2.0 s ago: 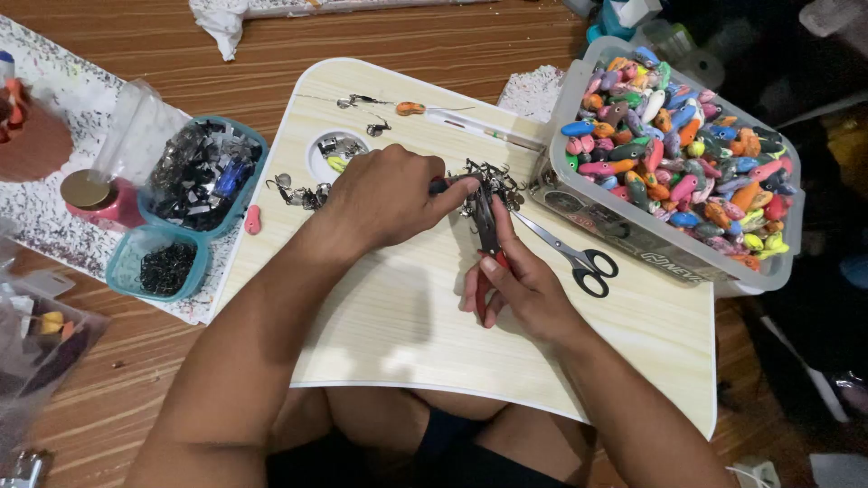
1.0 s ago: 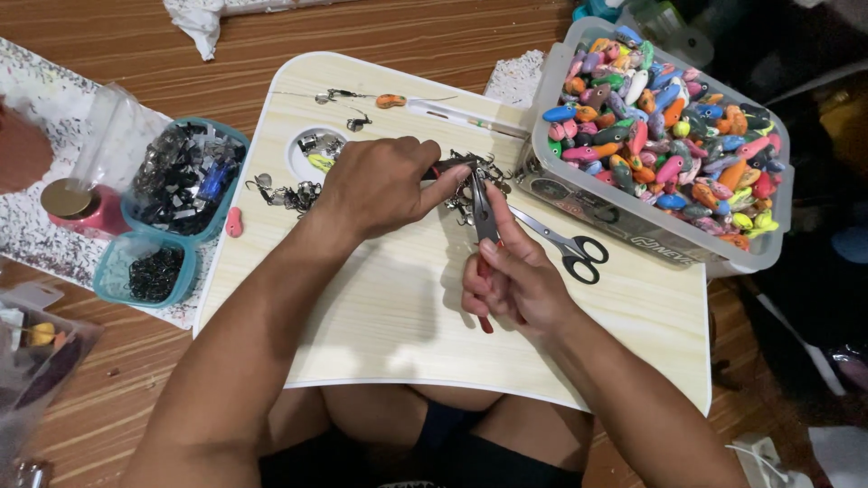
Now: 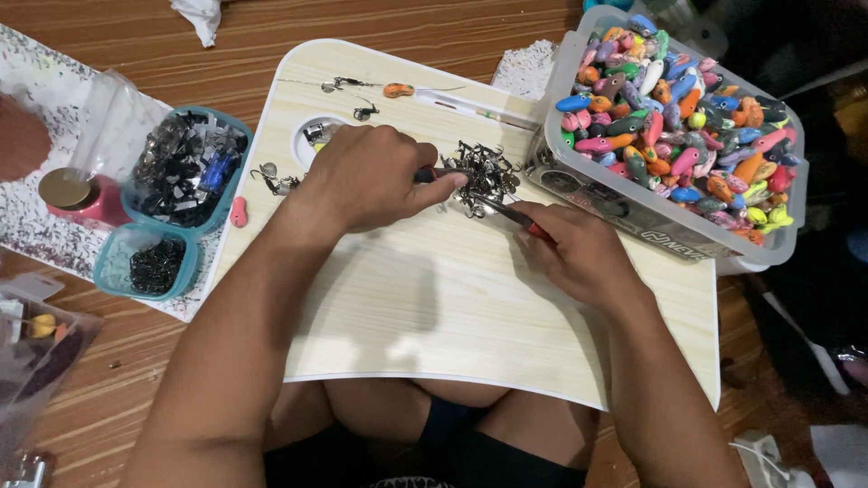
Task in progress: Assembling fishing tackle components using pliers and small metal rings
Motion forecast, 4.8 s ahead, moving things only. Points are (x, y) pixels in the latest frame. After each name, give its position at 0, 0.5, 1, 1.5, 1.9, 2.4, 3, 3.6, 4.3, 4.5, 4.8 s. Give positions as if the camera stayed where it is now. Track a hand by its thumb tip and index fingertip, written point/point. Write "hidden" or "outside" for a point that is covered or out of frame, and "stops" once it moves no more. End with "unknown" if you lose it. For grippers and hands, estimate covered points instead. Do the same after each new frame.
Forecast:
red-handled needle-nose pliers: (526, 224) (521, 227) (516, 226) (523, 215) (529, 204) (538, 205) (504, 210) (504, 207) (527, 194) (471, 172) (391, 165)
dark pliers with red and blue grips: (426, 175) (428, 180) (431, 180) (424, 156) (427, 164) (434, 151) (332, 130) (305, 122) (237, 104) (258, 130) (293, 138)
left hand: (452, 183)/(419, 178) (452, 188)/(420, 183) (454, 187)/(423, 182) (457, 158)/(420, 164) (459, 166)/(421, 172) (452, 165)/(421, 150) (333, 157)/(307, 144) (302, 152)/(272, 139) (269, 115)/(257, 112) (276, 145)/(256, 138) (299, 161)/(280, 149)
right hand: (531, 243)/(511, 207) (521, 243)/(504, 215) (523, 243)/(504, 214) (509, 237)/(498, 224) (497, 225)/(494, 211) (507, 217)/(506, 202) (492, 233)/(485, 204) (492, 228)/(487, 203) (510, 194)/(506, 174) (460, 176)/(456, 155) (368, 188)/(374, 158)

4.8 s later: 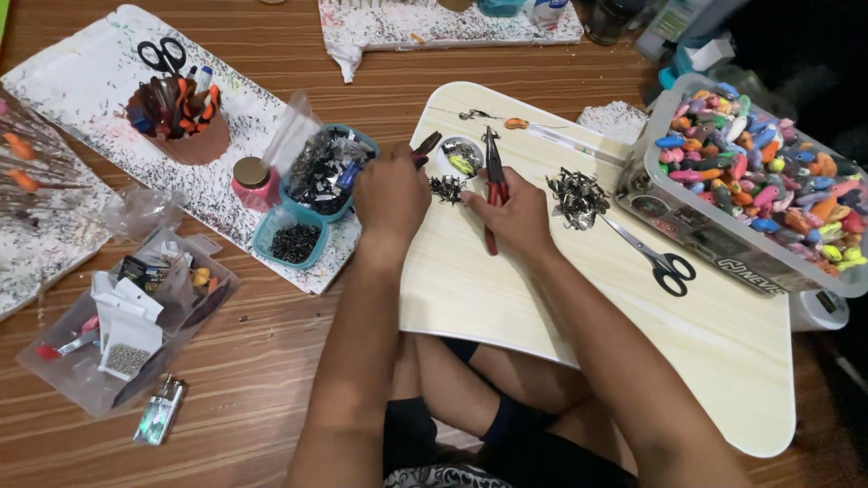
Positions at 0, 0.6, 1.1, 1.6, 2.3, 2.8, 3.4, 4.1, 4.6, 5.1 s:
red-handled needle-nose pliers: (495, 180) (488, 181) (540, 194) (564, 216) (628, 211) (609, 224) (615, 225) (615, 228) (605, 230) (583, 228)
dark pliers with red and blue grips: (419, 155) (457, 164) (504, 171) (474, 106) (495, 123) (559, 180) (556, 180) (547, 160) (548, 164) (534, 147)
small bunch of hooks with spinner blades: (448, 188) (473, 180) (532, 193) (537, 217) stops
thin wire rig with metal spinner: (490, 136) (490, 136) (490, 136) (493, 125) (528, 122) (585, 193) (587, 189) (583, 183) (573, 190) (566, 160)
left hand: (420, 172)/(407, 163) (446, 181)/(444, 172) (506, 186)/(507, 182) (479, 119)/(471, 112) (514, 130)/(507, 133) (575, 195)/(572, 195) (574, 191)/(570, 197) (567, 171)/(568, 174) (566, 185)/(565, 175) (549, 172)/(554, 157)
right hand: (474, 197)/(481, 175) (471, 200)/(480, 197) (524, 215)/(534, 207) (547, 234)/(541, 212) (615, 199)/(607, 181) (567, 205)/(580, 200) (576, 200)/(590, 188) (583, 199)/(589, 198) (572, 204)/(577, 203) (573, 238)/(575, 219)

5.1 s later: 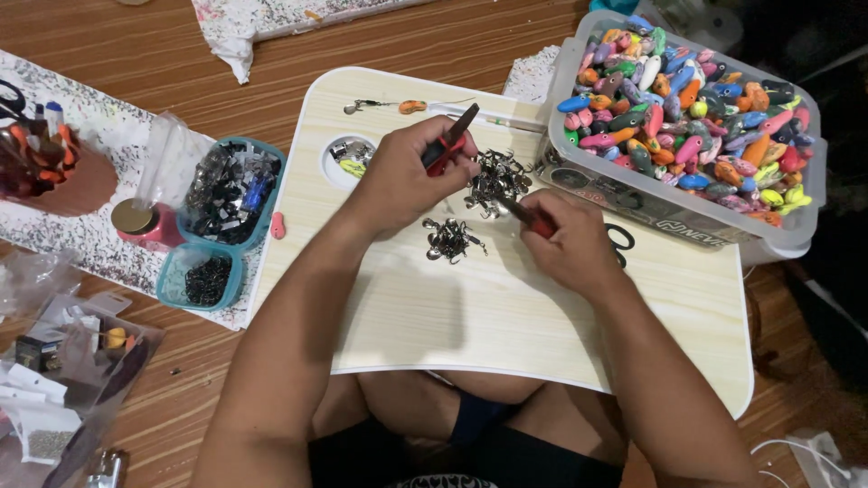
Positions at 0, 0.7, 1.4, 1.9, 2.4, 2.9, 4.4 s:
red-handled needle-nose pliers: (534, 221) (534, 225) (536, 227) (526, 235) (519, 236) stops
dark pliers with red and blue grips: (445, 145) (456, 162) (459, 165) (341, 88) (377, 100) (433, 147) (456, 193)
thin wire rig with metal spinner: (477, 165) (478, 197) (477, 201) (403, 91) (414, 110) (449, 159) (427, 157)
left hand: (471, 173)/(473, 154) (469, 193)/(478, 176) (472, 196)/(479, 182) (384, 77)/(374, 76) (408, 98)/(401, 85) (438, 160)/(448, 140) (462, 208)/(463, 200)
right hand: (525, 234)/(523, 212) (543, 244)/(532, 222) (542, 245)/(538, 233) (534, 250)/(548, 236) (522, 257)/(535, 237) (522, 260)/(533, 237) (482, 237)/(475, 218)

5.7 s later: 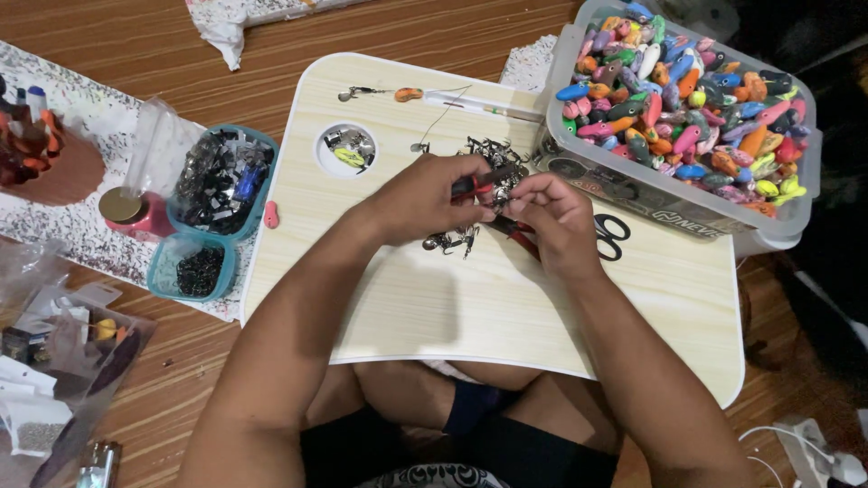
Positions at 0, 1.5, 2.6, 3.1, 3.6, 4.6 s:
dark pliers with red and blue grips: (475, 186) (470, 178) (456, 173) (470, 185) stops
left hand: (482, 218)/(489, 197) (476, 214)/(484, 190) (467, 183)/(468, 190) (485, 194)/(481, 193) stops
right hand: (518, 204)/(517, 192) (501, 211)/(506, 202) (513, 190)/(526, 193) (527, 195)/(536, 200) stops

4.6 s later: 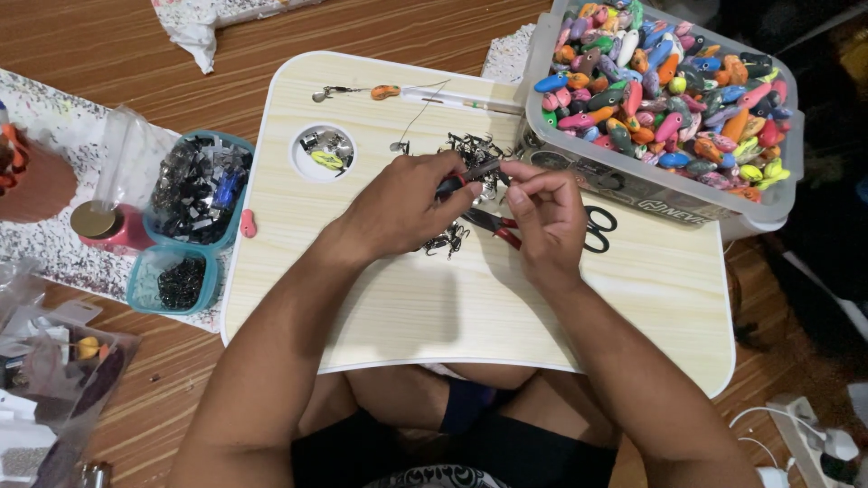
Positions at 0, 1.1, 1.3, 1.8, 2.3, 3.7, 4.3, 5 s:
red-handled needle-nose pliers: (499, 228) (499, 228) (499, 228) (497, 228) (527, 206) (462, 242) (472, 241) (454, 249)
dark pliers with red and blue grips: (456, 182) (451, 184) (431, 175) (401, 172) (392, 169) (387, 170) (399, 171) (377, 166)
left hand: (472, 191)/(462, 188) (469, 185)/(455, 192) (447, 179)/(428, 183) (431, 167)/(400, 183) (420, 171)/(387, 189) (418, 173)/(385, 182) (428, 173)/(395, 180) (409, 163)/(380, 181)
right hand: (512, 188)/(523, 191) (505, 190)/(514, 191) (514, 184)/(503, 185) (512, 256)/(515, 223) (539, 208)/(513, 218) (467, 244)/(442, 223) (470, 264)/(453, 243) (465, 265)/(450, 196)

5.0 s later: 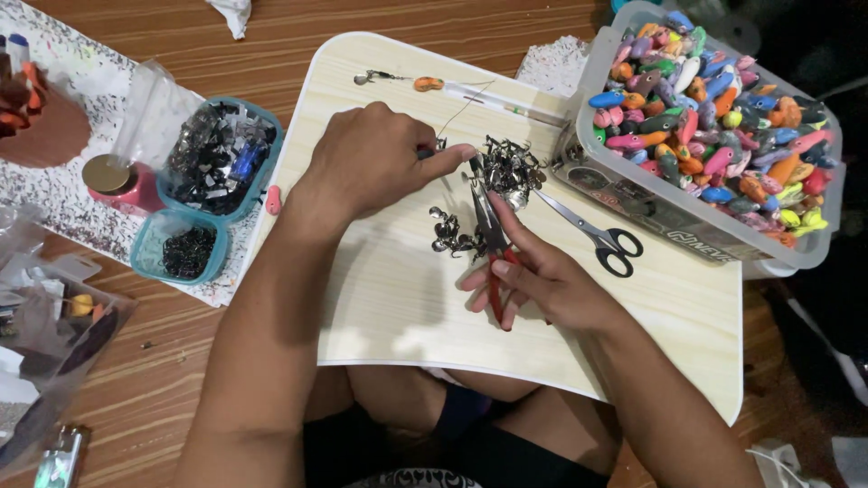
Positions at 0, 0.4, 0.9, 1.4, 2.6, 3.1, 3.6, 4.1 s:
red-handled needle-nose pliers: (496, 247) (495, 233) (510, 222) (508, 223) (544, 227) (543, 226) (521, 238) (517, 232)
dark pliers with red and blue grips: (426, 153) (436, 158) (459, 157) (453, 155) (450, 172) (441, 155) (439, 142) (443, 146)
left hand: (462, 155)/(424, 168) (472, 160)/(436, 177) (491, 150)/(458, 163) (487, 148)/(455, 161) (486, 178)/(442, 184) (477, 159)/(439, 167) (476, 141)/(435, 147) (482, 147)/(440, 149)
right hand: (501, 264)/(493, 193) (498, 246)/(501, 179) (512, 231)/(519, 171) (501, 238)/(514, 168) (546, 246)/(522, 212) (537, 247)/(519, 205) (532, 256)/(510, 192) (525, 244)/(507, 186)

